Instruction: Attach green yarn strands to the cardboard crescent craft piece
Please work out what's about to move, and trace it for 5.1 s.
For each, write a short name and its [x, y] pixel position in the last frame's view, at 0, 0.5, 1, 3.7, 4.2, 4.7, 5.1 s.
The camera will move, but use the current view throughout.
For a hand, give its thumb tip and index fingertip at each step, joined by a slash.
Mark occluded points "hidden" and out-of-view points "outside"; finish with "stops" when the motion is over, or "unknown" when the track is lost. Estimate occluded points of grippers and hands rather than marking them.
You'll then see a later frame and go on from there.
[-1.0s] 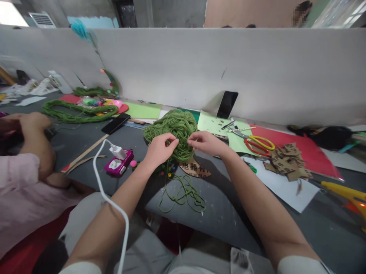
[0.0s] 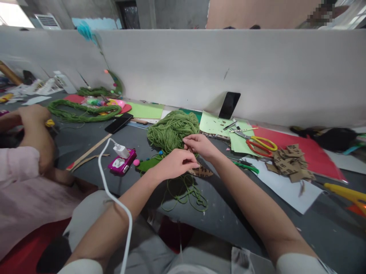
large bundle of green yarn: [174, 132] [175, 134] [174, 134] [188, 145] [190, 148] stops
left hand: [199, 166]/[195, 171] [181, 145]/[182, 142] [178, 142]/[180, 144] [194, 161]/[203, 156] [188, 149]/[185, 126] [166, 140]/[168, 130] [172, 148]/[185, 132]
right hand: [182, 140]/[184, 145] [184, 138]/[185, 141] [188, 146]/[185, 150] unknown

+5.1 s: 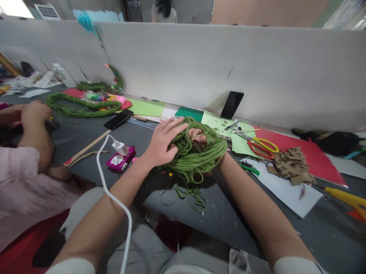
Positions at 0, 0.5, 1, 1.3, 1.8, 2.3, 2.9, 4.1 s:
left hand: [173, 147]/[186, 130] [186, 142]/[191, 139] [155, 118]/[152, 128] [153, 124]/[134, 120] [155, 122]/[133, 120] [155, 105]/[146, 131] [184, 134]/[181, 142] [157, 108]/[157, 118]
right hand: [195, 137]/[195, 139] [189, 142]/[190, 142] [192, 140]/[189, 141] [198, 143]/[193, 143] [219, 128]/[217, 129] [254, 141]/[238, 145] [272, 113]/[249, 126] [195, 148]/[195, 151]

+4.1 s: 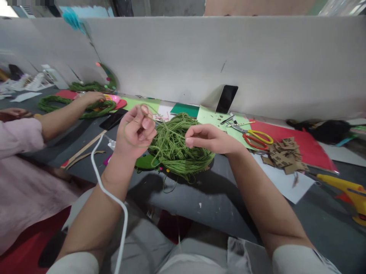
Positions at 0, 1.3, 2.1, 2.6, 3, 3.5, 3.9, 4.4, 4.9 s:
left hand: [147, 105]/[148, 115] [186, 135]/[176, 148] [170, 141]/[178, 132] [183, 140]/[179, 147] [141, 114]/[151, 123] [199, 161]/[198, 157] [147, 117]/[160, 127] [211, 211]/[220, 217] [177, 133]/[174, 118]
right hand: [188, 143]/[189, 146] [185, 135]/[178, 129] [181, 139]/[179, 145] [197, 132]/[180, 110] [177, 149]/[173, 151] unknown

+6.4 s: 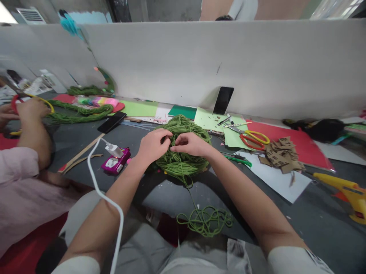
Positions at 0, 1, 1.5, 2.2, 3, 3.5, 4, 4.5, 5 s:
left hand: [167, 139]/[173, 138] [172, 135]/[170, 126] [175, 131]/[171, 131] [175, 132]/[172, 133] [173, 131]/[170, 133] [174, 131]/[171, 131] [173, 131]/[172, 130] [185, 141]/[185, 140] [193, 153]/[198, 137]
right hand: [172, 150]/[177, 147] [181, 149]/[184, 154] [187, 146]/[189, 150] [179, 142]/[174, 140] [186, 141]/[181, 140] [184, 143]/[180, 142] [183, 144]/[179, 140] [183, 139]/[178, 135] unknown

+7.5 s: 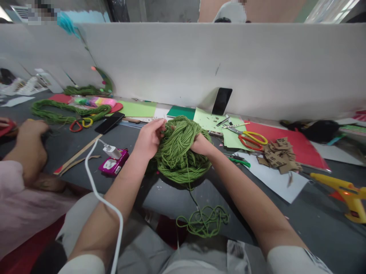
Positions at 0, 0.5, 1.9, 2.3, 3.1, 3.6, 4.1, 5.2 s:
left hand: [164, 120]/[164, 123] [131, 105]/[137, 105] [156, 121]/[161, 104] [193, 167]/[190, 179] [203, 170]/[206, 176] [133, 111]/[152, 121] [195, 158]/[202, 166] [182, 144]/[182, 147]
right hand: [176, 145]/[171, 137] [181, 140]/[176, 130] [163, 164]/[162, 170] [241, 104]/[207, 111] [268, 99]/[232, 130] [181, 177]/[177, 185] [240, 128]/[204, 121] [194, 135]/[178, 127]

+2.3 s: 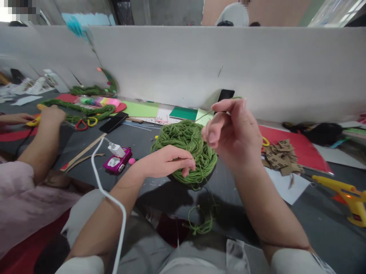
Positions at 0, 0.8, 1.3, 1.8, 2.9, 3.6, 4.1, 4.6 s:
left hand: [195, 165]/[192, 177] [205, 168]/[207, 174] [139, 111]/[157, 121] [197, 156]/[204, 164] [185, 143]/[184, 146] [134, 103]/[141, 111] [136, 103]/[140, 111] [176, 132]/[180, 137]
right hand: [242, 105]/[210, 111] [266, 101]/[233, 129] [184, 174]/[180, 182] [241, 127]/[207, 120] [197, 134]/[181, 127] [180, 142]/[180, 146] [177, 147]/[172, 142] [192, 143]/[179, 145]

